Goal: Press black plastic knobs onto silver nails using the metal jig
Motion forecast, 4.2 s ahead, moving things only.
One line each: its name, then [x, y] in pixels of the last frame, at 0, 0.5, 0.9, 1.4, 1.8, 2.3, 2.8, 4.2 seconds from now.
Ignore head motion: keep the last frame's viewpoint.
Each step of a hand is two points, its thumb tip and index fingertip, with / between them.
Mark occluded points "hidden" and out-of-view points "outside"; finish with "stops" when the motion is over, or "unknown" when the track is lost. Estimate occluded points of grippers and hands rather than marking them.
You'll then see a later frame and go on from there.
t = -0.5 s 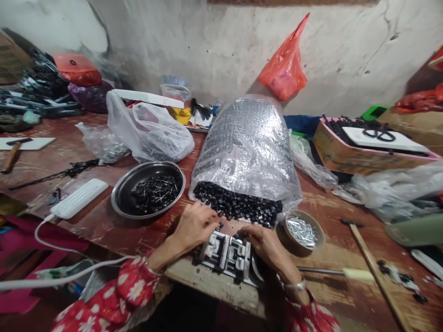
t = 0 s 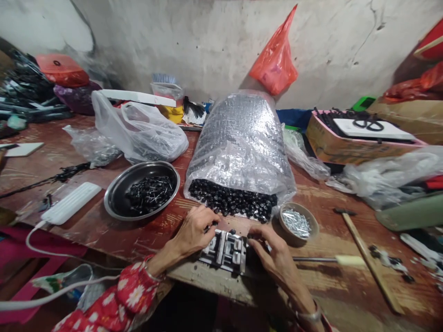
left hand: [213, 226]/[220, 224] [208, 249]/[210, 249] [206, 249]/[212, 248] [208, 250]/[210, 251] [213, 223]/[214, 223] [215, 223]/[220, 223] [211, 239]/[217, 242] [210, 235]/[213, 237]
right hand: [252, 239]/[250, 235] [238, 263]/[231, 256] [237, 262]/[231, 254] [236, 261]/[231, 254] [241, 229]/[241, 234] [235, 228]/[235, 231] [236, 243]/[230, 243] [236, 243]/[236, 247]

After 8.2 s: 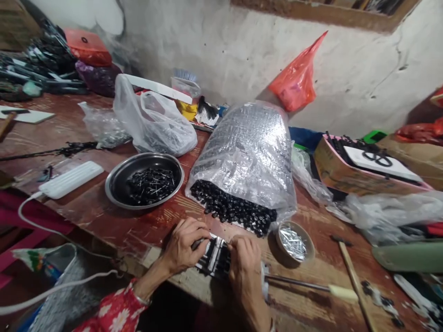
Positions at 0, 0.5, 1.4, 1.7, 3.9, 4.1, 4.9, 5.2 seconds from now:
metal jig lever with cream handle: [308, 285] [308, 285] [308, 285] [308, 285] hidden hidden [289, 300] [317, 297]
bunch of nails with black knobs: hidden hidden hidden hidden [206, 249] [206, 249] [200, 250] [197, 238]
left hand: [205, 239]/[211, 238] [205, 239]/[212, 238] [203, 236]/[210, 235] [203, 236]/[210, 236] [204, 257]/[210, 235] [199, 254]/[210, 239] [203, 257]/[208, 257] [204, 240]/[206, 240]
right hand: [235, 246]/[230, 252] [229, 249]/[221, 250] [226, 257]/[219, 254] [270, 262]/[273, 255] unknown

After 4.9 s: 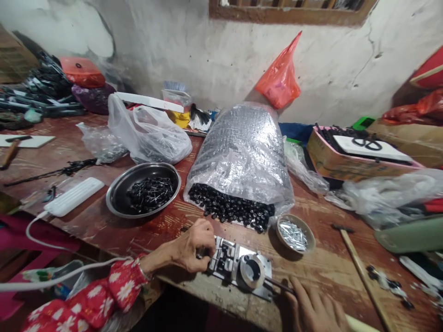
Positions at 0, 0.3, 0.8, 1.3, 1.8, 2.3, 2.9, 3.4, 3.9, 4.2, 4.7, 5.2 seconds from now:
metal jig lever with cream handle: [294, 292] [319, 285] [311, 275] stops
bunch of nails with black knobs: [202, 252] [197, 239] hidden hidden hidden hidden hidden hidden hidden hidden hidden hidden
left hand: [205, 258]/[210, 257] [204, 241]/[205, 241] [152, 192]/[152, 190] [214, 206]/[217, 203] [219, 214]/[222, 212] [201, 255]/[208, 257] [201, 256]/[207, 256] [201, 257]/[202, 259] [209, 215]/[212, 211] [213, 205]/[215, 203] [211, 212]/[217, 211] [203, 251]/[210, 252]
right hand: [285, 291]/[284, 274] [272, 274]/[272, 263] [257, 230]/[255, 224] [252, 224]/[250, 227] [250, 239]/[247, 238] [229, 264]/[227, 268] [229, 264]/[229, 268] [229, 265]/[226, 263] [236, 228]/[235, 228] [235, 216]/[232, 217] [240, 227]/[236, 224] [236, 260]/[228, 259]

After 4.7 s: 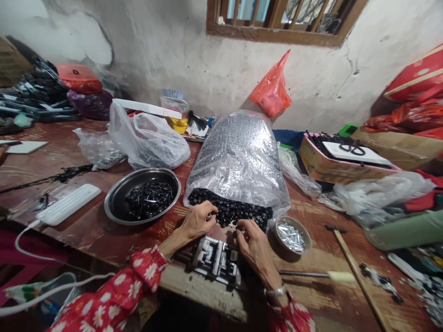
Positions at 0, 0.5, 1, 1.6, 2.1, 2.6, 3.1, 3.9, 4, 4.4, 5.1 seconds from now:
left hand: [212, 216]/[217, 215] [205, 255]/[212, 256] [209, 248]/[216, 248] [208, 247]/[216, 245] [205, 248]/[211, 245] [207, 245]/[211, 244] [186, 225]/[194, 222] [206, 227]/[212, 227] [206, 228]/[212, 227] [205, 230]/[212, 234] [204, 226]/[206, 226]
right hand: [240, 230]/[236, 227] [238, 264]/[230, 262] [237, 259]/[229, 253] [234, 254]/[231, 253] [234, 253]/[231, 251] [238, 256]/[234, 255] [271, 250]/[277, 244] [259, 246]/[251, 242] [258, 245]/[249, 241] [258, 243]/[254, 244] [255, 244]/[252, 240]

